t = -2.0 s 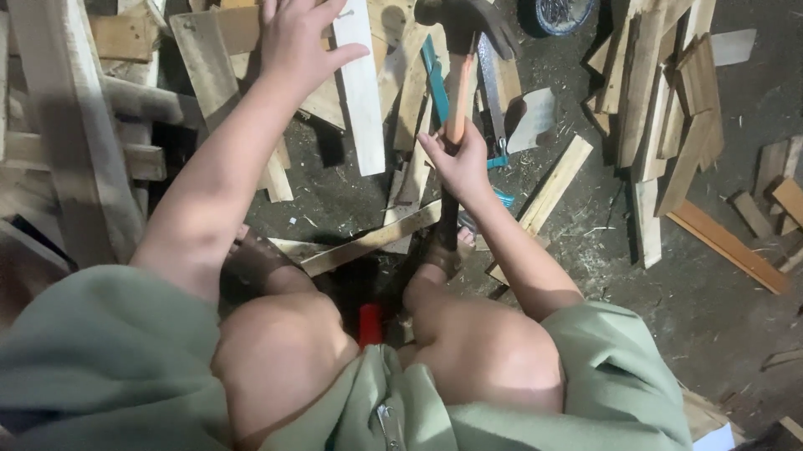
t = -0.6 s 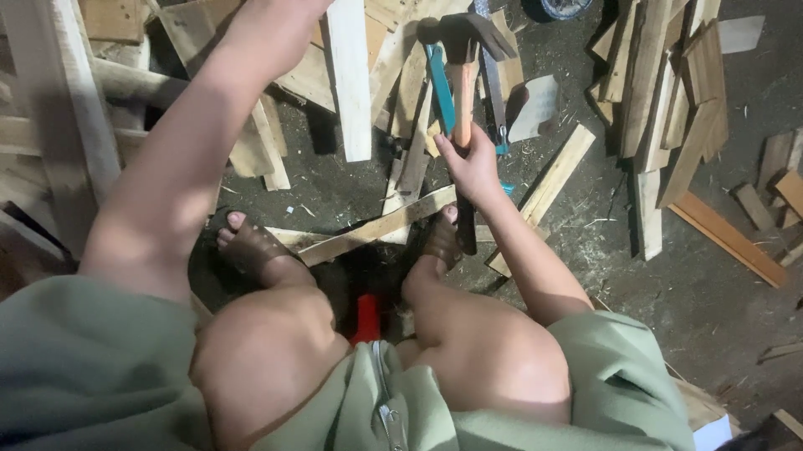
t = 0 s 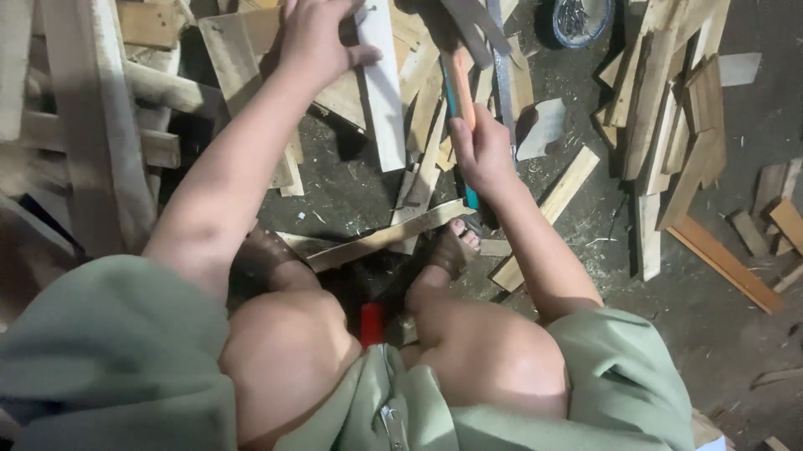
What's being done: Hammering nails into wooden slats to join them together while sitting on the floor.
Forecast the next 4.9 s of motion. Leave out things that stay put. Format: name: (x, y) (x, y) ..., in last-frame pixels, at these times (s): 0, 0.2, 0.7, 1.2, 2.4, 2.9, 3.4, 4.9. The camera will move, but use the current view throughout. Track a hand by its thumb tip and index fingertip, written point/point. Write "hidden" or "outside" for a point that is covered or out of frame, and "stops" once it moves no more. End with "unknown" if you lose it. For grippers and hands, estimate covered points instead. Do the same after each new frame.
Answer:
claw hammer with orange and black handle: (463, 90) (442, 83) (433, 85) (444, 80) (476, 120) (431, 72) (440, 76) (574, 188)
left hand: (383, 53)/(362, 3) (388, 52)/(367, 10) (383, 52)/(356, 6) (393, 51)/outside (390, 41)/outside (393, 39)/outside (394, 42)/outside (392, 64)/outside
right hand: (454, 119)/(459, 132) (440, 112)/(448, 126) (432, 108)/(441, 119) (441, 108)/(444, 118) (468, 142)/(472, 157) (432, 99)/(439, 114) (438, 98)/(442, 112) (559, 195)/(551, 211)

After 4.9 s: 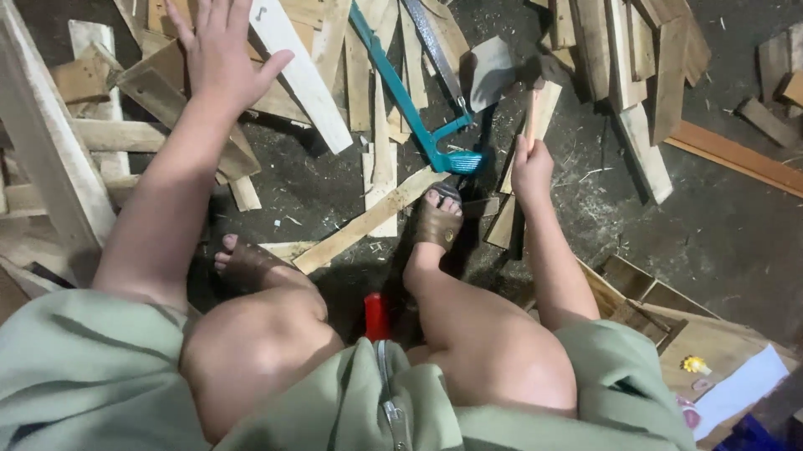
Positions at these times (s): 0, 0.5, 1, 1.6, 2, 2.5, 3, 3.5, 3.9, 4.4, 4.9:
claw hammer with orange and black handle: (533, 125) (520, 131) (500, 129) stops
pale bare wooden slat: (542, 113) (542, 113) (537, 131) (559, 120) (340, 84) (315, 84) (314, 75) (316, 75) (306, 82) (304, 85) (295, 100)
left hand: (292, 49)/outside (294, 52)/outside (292, 52)/outside (292, 51)/outside (289, 48)/outside (266, 32)/outside (275, 31)/outside (275, 31)/outside (270, 32)/outside (267, 63)/(270, 70) (281, 61)/(281, 80)
right hand: (522, 138)/(522, 157) (512, 145)/(517, 154) (523, 146)/(532, 149) (543, 133)/(544, 137) (355, 118)/(377, 133) (322, 91)/(350, 115) (360, 131)/(342, 106) (320, 81)/(349, 93) (309, 88)/(340, 102) (307, 89)/(334, 109) (292, 109)/(323, 127)

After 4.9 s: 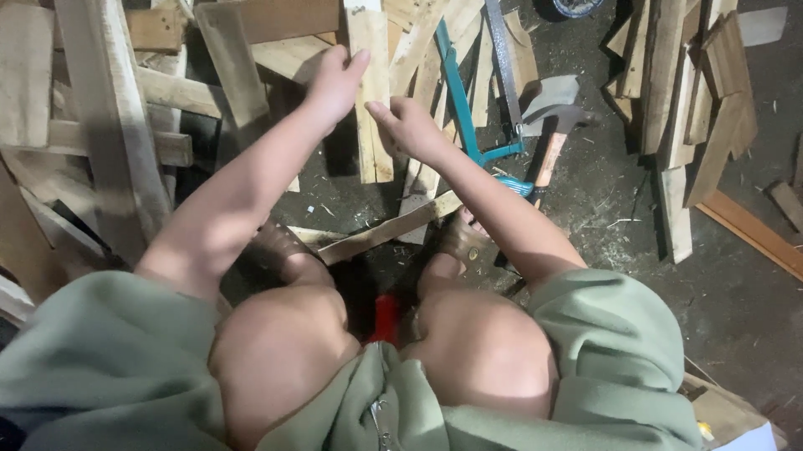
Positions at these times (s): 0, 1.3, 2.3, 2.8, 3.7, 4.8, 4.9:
claw hammer with orange and black handle: (550, 160) (550, 160) (550, 160) (539, 187) (546, 162) (403, 68) (415, 65)
pale bare wooden slat: (371, 94) (278, 182) (245, 237) (302, 127) (306, 96) (312, 89) (313, 94)
L-shaped piece of joined brown and tan slats: (233, 56) (235, 67) (112, 121) (117, 109) stops
left hand: (365, 51)/(359, 70) (282, 155)/(287, 157) (243, 213)/(245, 224) (305, 95)/(306, 103) (315, 53)/(310, 78) stops
right hand: (367, 102)/(391, 125) (303, 32)/(311, 15) (219, 112)/(213, 86) (553, 142)/(546, 155) (537, 173)/(548, 185) (406, 97)/(419, 107) (412, 90)/(422, 103)

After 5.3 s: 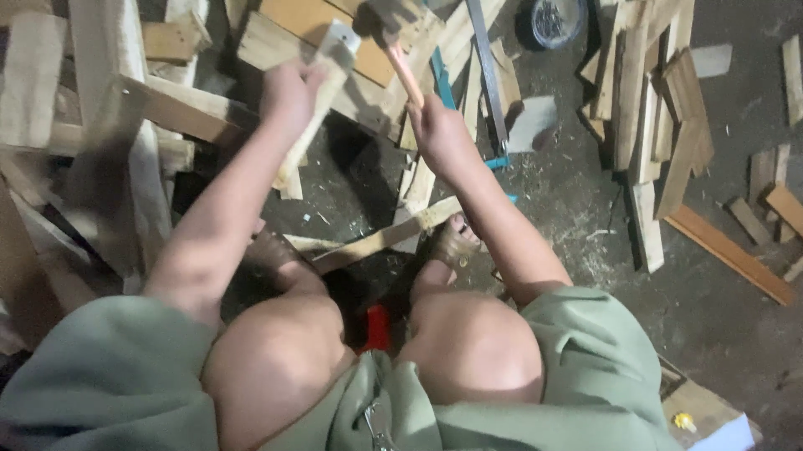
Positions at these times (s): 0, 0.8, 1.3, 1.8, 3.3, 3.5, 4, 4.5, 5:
claw hammer with orange and black handle: (409, 83) (397, 93) (391, 101) (393, 90) (393, 108) (394, 106) (414, 107) (403, 91) (397, 89)
left hand: (318, 62)/(310, 87) (318, 75)/(286, 71) (319, 69)/(288, 74) (320, 68)/(288, 78) (317, 72)/(296, 97) (310, 74)/(298, 98) (308, 98)/(299, 115) (316, 103)/(306, 128) (313, 98)/(308, 124)
right hand: (409, 103)/(421, 119) (399, 119)/(408, 130) (392, 124)/(407, 128) (396, 115)/(406, 117) (388, 111)/(393, 131) (386, 110)/(393, 131) (408, 120)/(408, 132) (400, 113)/(410, 124) (393, 110)/(403, 116)

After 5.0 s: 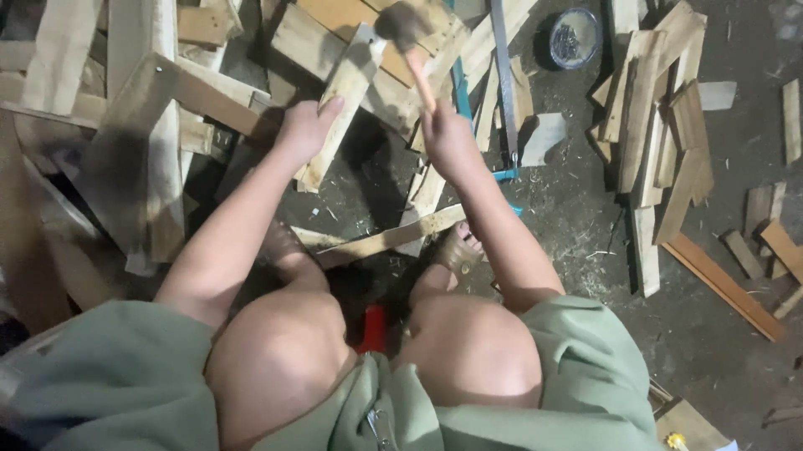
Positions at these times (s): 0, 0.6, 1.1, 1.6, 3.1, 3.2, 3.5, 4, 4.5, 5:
claw hammer with orange and black handle: (425, 90) (448, 93) (452, 86) (485, 79) (441, 80) (435, 79) (425, 85) (412, 93) (451, 75) (447, 79)
right hand: (419, 110)/(427, 117) (439, 110)/(442, 117) (434, 106)/(435, 111) (472, 89)/(465, 103) (433, 81)/(429, 102) (428, 82)/(427, 103) (417, 92)/(423, 111) (401, 107)/(411, 120) (438, 91)/(436, 101) (434, 95)/(432, 110)

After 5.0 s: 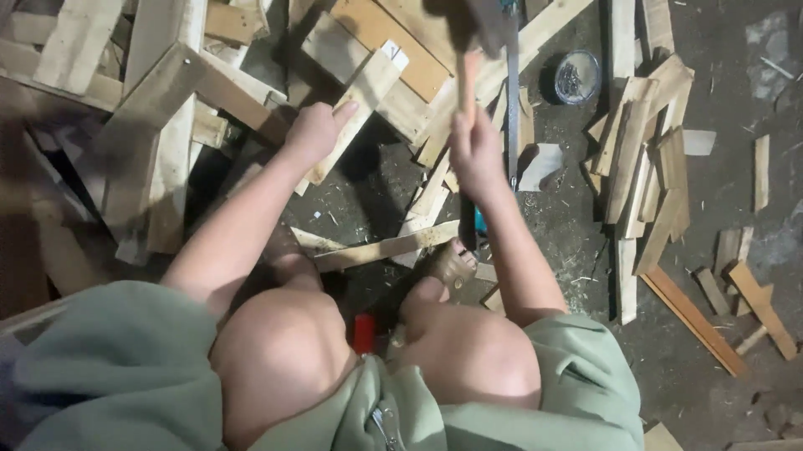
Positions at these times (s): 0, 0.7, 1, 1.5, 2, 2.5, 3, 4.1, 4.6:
claw hammer with orange and black handle: (468, 100) (447, 102) (446, 101) (445, 105) (437, 109) (438, 109) (474, 101) (454, 101) (444, 104)
right hand: (454, 113)/(449, 127) (442, 108)/(439, 125) (440, 113)/(441, 129) (437, 120)/(437, 132) (430, 123)/(435, 134) (432, 127)/(439, 134) (464, 116)/(464, 126) (446, 119)/(441, 133) (437, 118)/(440, 129)

